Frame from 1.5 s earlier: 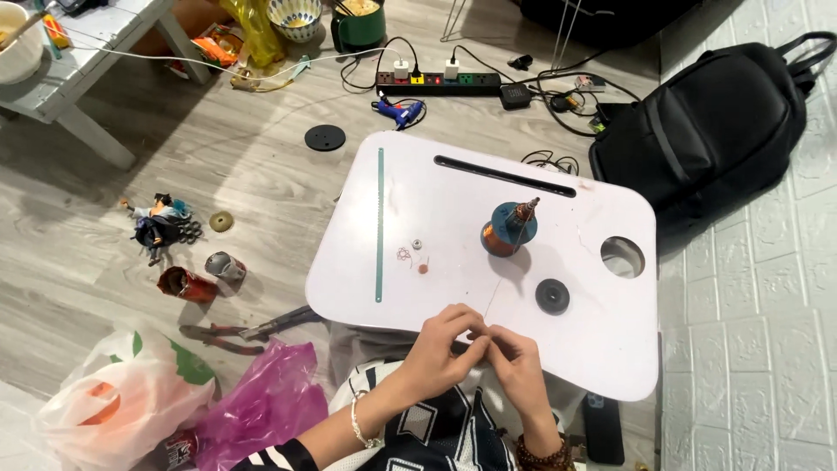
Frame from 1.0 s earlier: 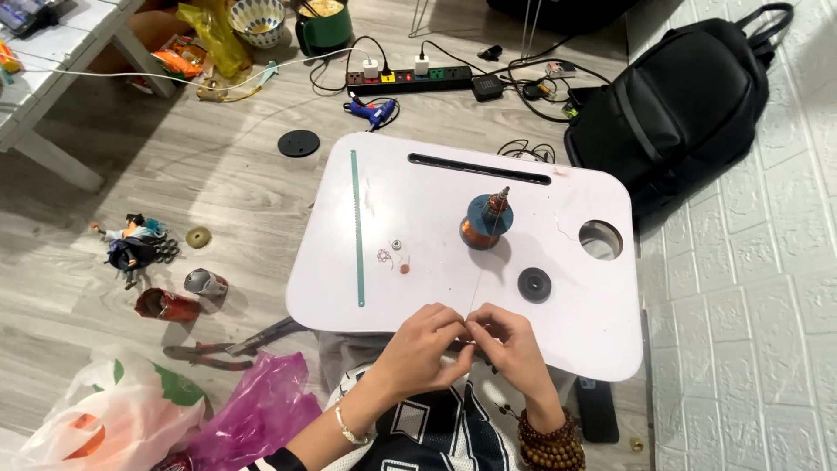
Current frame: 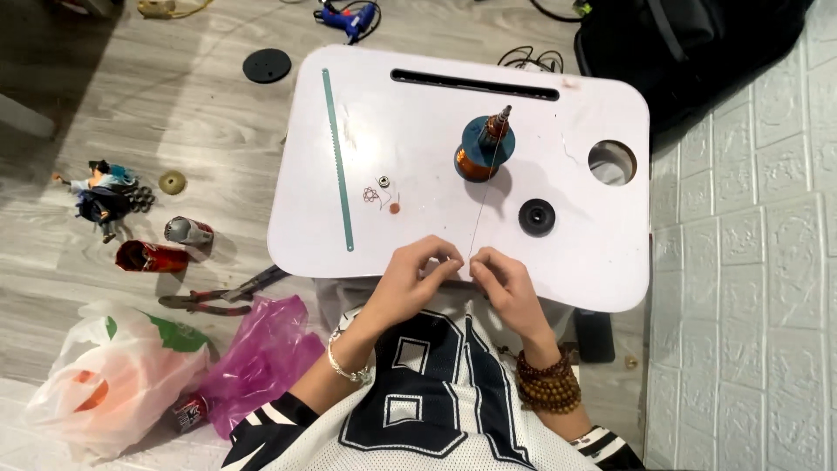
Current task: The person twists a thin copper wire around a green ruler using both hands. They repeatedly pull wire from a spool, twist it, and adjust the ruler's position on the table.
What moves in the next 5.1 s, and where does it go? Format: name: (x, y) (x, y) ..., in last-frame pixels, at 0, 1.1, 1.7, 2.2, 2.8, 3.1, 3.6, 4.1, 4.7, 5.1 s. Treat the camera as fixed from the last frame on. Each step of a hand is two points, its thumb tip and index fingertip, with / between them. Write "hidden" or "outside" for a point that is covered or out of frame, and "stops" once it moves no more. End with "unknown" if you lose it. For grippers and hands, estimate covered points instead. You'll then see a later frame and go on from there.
thin copper wire: (475, 232) (473, 228) (475, 231) (474, 250) (477, 229) (477, 229) (476, 223) (468, 224) (476, 222) (475, 222)
left hand: (457, 264)/(464, 260) (464, 281)/(470, 274) (455, 273)/(463, 268) (467, 285)/(479, 282) (457, 271)/(463, 263) (462, 272)/(464, 271) (466, 275)/(469, 275) (464, 269)/(465, 271) (463, 275)/(467, 270) (460, 263)/(466, 256)
right hand: (473, 262)/(467, 278) (469, 267)/(461, 266) (477, 270)/(468, 282) (461, 275)/(452, 287) (473, 261)/(463, 263) (468, 272)/(459, 277) (463, 265)/(452, 275) (469, 264)/(456, 264) (467, 260)/(461, 267) (468, 260)/(464, 267)

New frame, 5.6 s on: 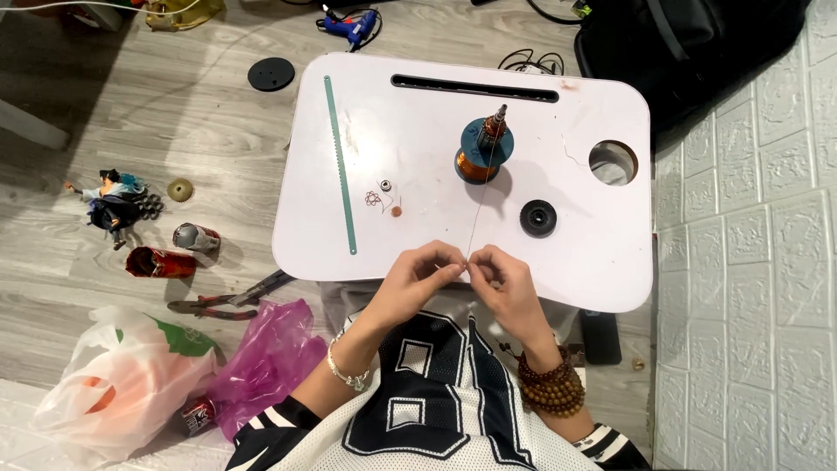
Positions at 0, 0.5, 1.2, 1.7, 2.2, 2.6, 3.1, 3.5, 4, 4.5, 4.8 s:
left hand: (460, 270)/(464, 268) (464, 271)/(469, 269) (463, 271)/(467, 267) (461, 272)/(463, 269) (461, 274)/(462, 270) (458, 272)/(460, 266) (454, 263)/(457, 251) (455, 265)/(461, 261) (464, 270)/(471, 270) (458, 271)/(460, 269) (459, 276)/(460, 271)

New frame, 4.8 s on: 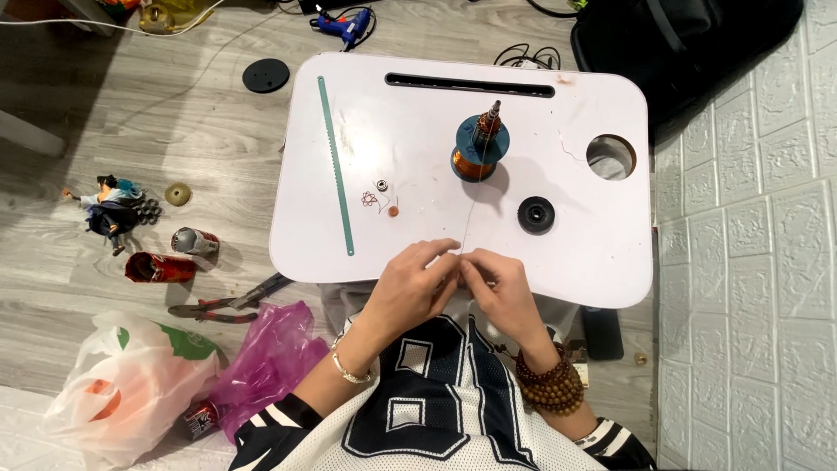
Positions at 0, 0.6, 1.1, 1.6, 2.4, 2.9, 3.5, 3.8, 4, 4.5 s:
left hand: (455, 272)/(457, 266) (457, 257)/(474, 250) (465, 261)/(480, 260) (468, 262)/(477, 253) (467, 262)/(470, 255) (459, 272)/(465, 268) (468, 273)/(473, 272) (463, 274)/(468, 270) (462, 271)/(467, 265) (460, 280)/(460, 272)
right hand: (460, 261)/(447, 267) (463, 267)/(456, 282) (476, 270)/(471, 293) (478, 261)/(468, 280) (473, 261)/(465, 280) (473, 258)/(466, 276) (472, 268)/(459, 281) (467, 268)/(456, 283) (475, 261)/(463, 267) (463, 263)/(457, 262)

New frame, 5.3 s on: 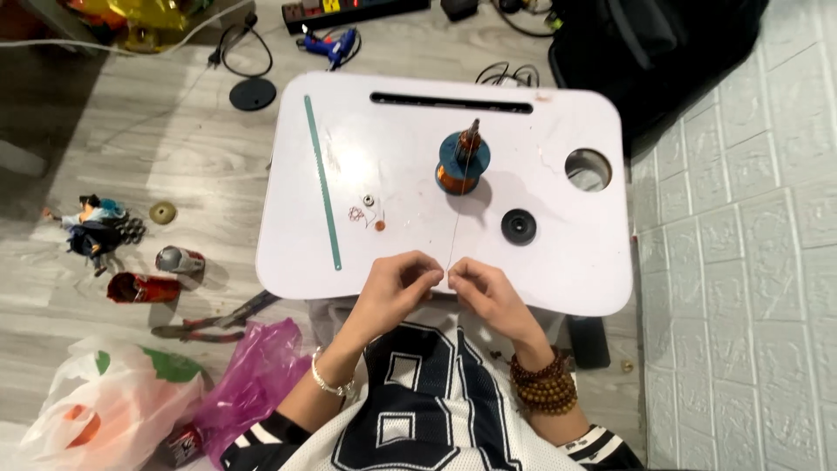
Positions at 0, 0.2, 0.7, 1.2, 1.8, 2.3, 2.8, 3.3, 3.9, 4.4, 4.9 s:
left hand: (440, 278)/(441, 274) (437, 277)/(440, 277) (438, 281)/(439, 264) (439, 273)/(449, 259) (442, 275)/(446, 269) (442, 277)/(446, 264) (446, 273)/(451, 272) (443, 272)/(447, 281) (444, 275)/(455, 265) stops
right hand: (451, 280)/(446, 288) (451, 278)/(448, 286) (455, 273)/(452, 279) (453, 273)/(449, 280) (453, 273)/(449, 278) (453, 280)/(452, 285) (444, 280)/(442, 284) (449, 275)/(445, 276) (446, 279)/(441, 278) (454, 280)/(457, 272) (452, 281)/(446, 281)

